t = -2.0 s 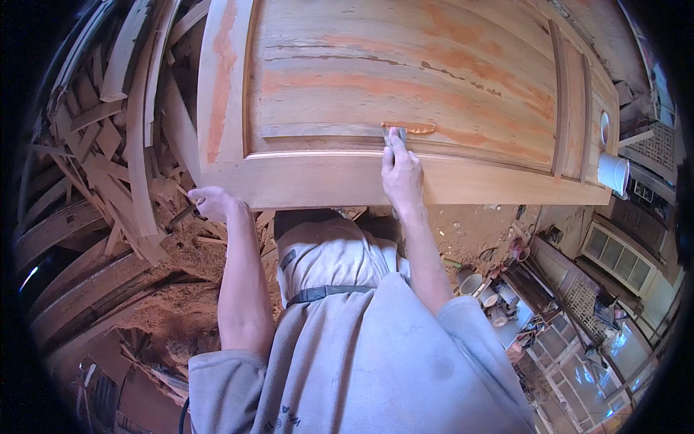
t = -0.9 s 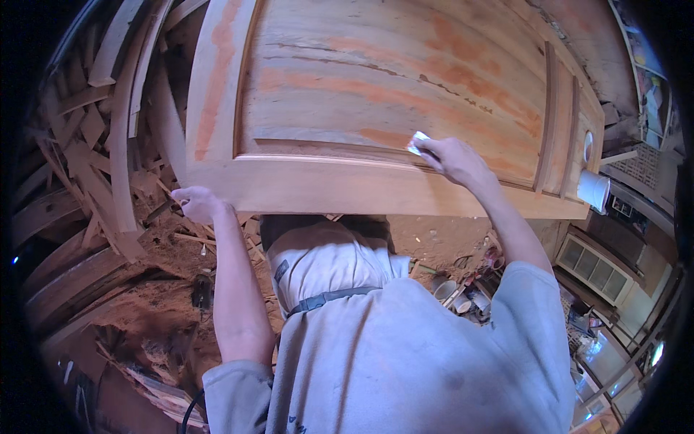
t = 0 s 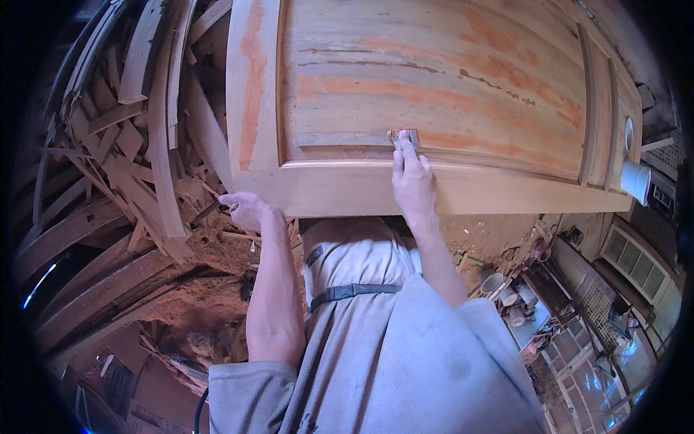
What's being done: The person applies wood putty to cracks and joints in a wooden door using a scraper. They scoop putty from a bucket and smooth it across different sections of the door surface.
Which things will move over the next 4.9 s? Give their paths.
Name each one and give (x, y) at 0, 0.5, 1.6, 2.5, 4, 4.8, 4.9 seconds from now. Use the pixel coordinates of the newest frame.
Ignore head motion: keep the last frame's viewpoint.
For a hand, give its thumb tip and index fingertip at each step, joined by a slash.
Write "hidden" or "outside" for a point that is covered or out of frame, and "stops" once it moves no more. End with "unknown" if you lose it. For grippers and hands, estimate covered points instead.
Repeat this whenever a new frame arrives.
metal putty scraper with dark handle: (404, 151) (393, 156) (365, 153) (346, 152) (329, 145) (367, 134) (331, 127)
right hand: (398, 155)/(405, 135) (382, 160)/(387, 139) (358, 161)/(362, 137) (339, 161)/(341, 138) (323, 151)/(320, 129) (359, 139)/(349, 126) (335, 133)/(327, 124)

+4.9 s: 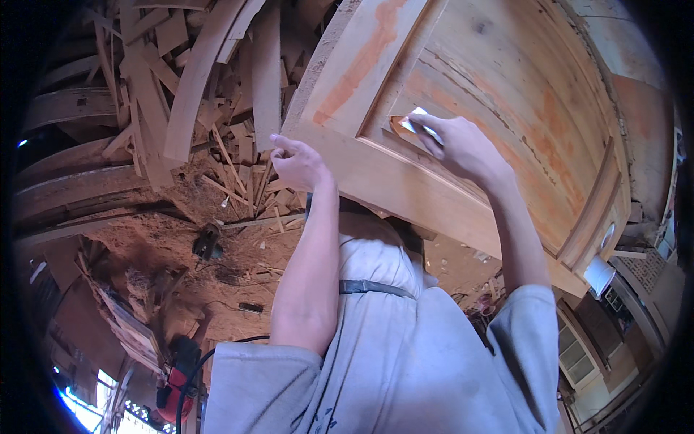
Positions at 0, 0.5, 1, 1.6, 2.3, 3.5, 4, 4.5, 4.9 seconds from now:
metal putty scraper with dark handle: (427, 128) (411, 127) (501, 180) (433, 170) (436, 145) (446, 125) (416, 109) (422, 110) (448, 106)
right hand: (431, 135)/(422, 123) (413, 140)/(406, 132) (481, 163)/(470, 149) (430, 143)/(424, 130) (434, 142)/(429, 128) (440, 131)/(433, 123) (422, 122)/(413, 113) (430, 123)/(418, 112) (445, 109)/(435, 102)

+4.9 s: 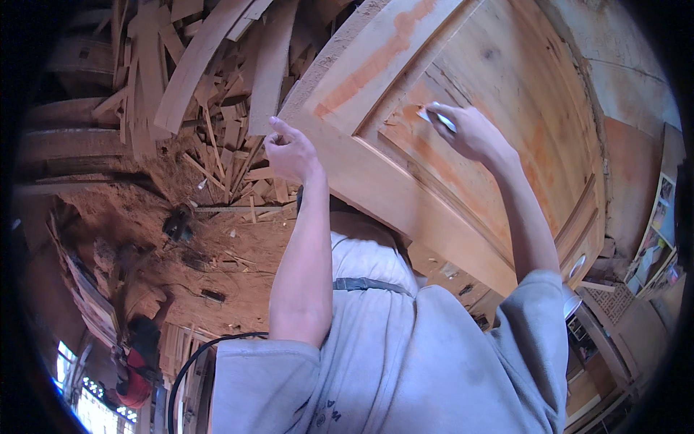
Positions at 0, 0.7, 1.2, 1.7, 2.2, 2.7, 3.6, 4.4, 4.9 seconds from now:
metal putty scraper with dark handle: (442, 120) (399, 127) (483, 188) (446, 196) (441, 176) (459, 167) (500, 179) (446, 186) (435, 154)
right hand: (439, 122)/(430, 115) (402, 134)/(400, 128) (466, 176)/(457, 163) (447, 181)/(455, 168) (435, 179)/(443, 162) (456, 169)/(456, 166) (493, 178)/(491, 172) (446, 182)/(444, 172) (431, 156)/(438, 144)

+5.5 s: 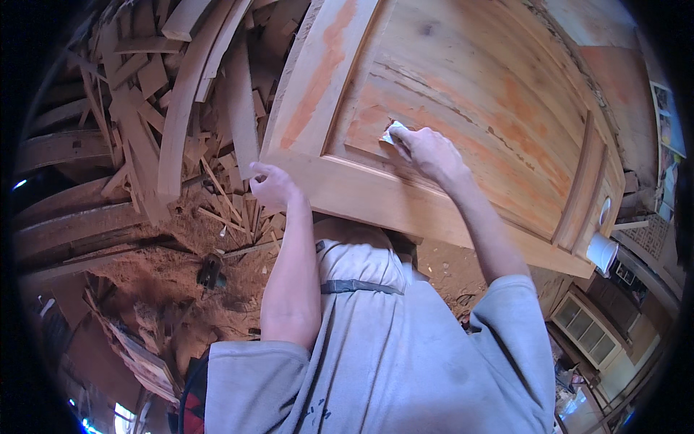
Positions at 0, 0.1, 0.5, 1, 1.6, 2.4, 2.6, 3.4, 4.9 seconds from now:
metal putty scraper with dark handle: (398, 137) (411, 141) (407, 150) (390, 140) (431, 153) (411, 129) (446, 142) (432, 120) (400, 154)
right hand: (403, 145)/(398, 135) (416, 148)/(410, 142) (403, 156)/(402, 142) (398, 152)/(396, 146) (421, 149)/(421, 134) (419, 138)/(418, 134) (447, 146)/(443, 142) (434, 128)/(425, 121) (390, 140)/(402, 125)

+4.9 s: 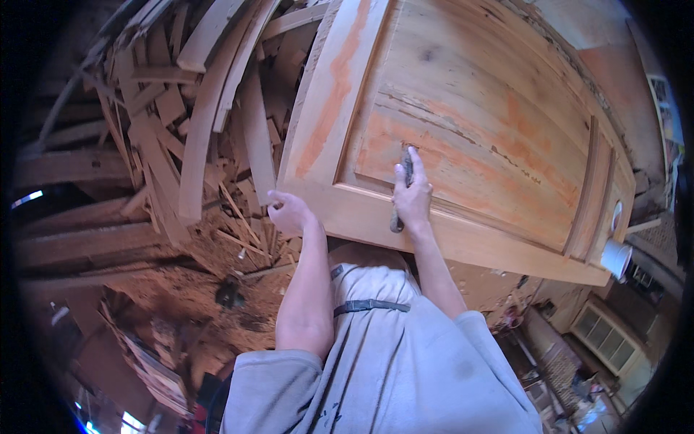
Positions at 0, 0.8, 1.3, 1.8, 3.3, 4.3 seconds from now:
metal putty scraper with dark handle: (407, 179) (368, 146) (391, 170) (390, 160) (380, 134) (401, 139)
right hand: (396, 167)/(407, 151) (360, 147)/(372, 131) (386, 160)/(394, 147) (380, 160)/(390, 147) (381, 140)/(378, 136) (406, 145)/(397, 141)

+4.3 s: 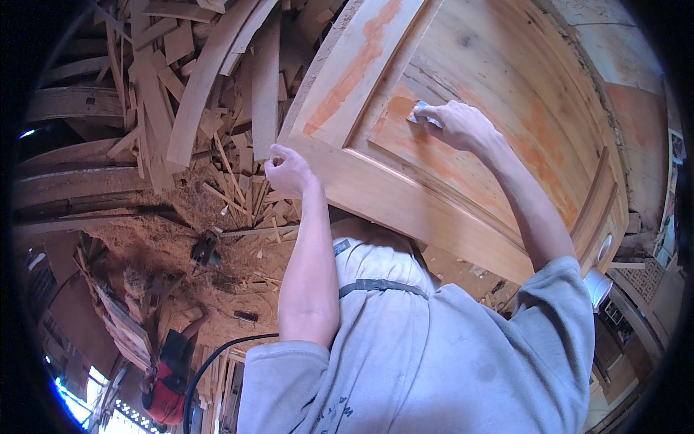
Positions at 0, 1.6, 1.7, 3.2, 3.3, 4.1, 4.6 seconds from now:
metal putty scraper with dark handle: (426, 116) (448, 155) (446, 152) (509, 181) (497, 177) (461, 179) (475, 159)
right hand: (431, 124)/(421, 117) (449, 152)/(458, 138) (446, 151)/(456, 138) (505, 182)/(500, 171) (494, 179)/(493, 163) (459, 181)/(457, 167) (477, 168)/(472, 159)

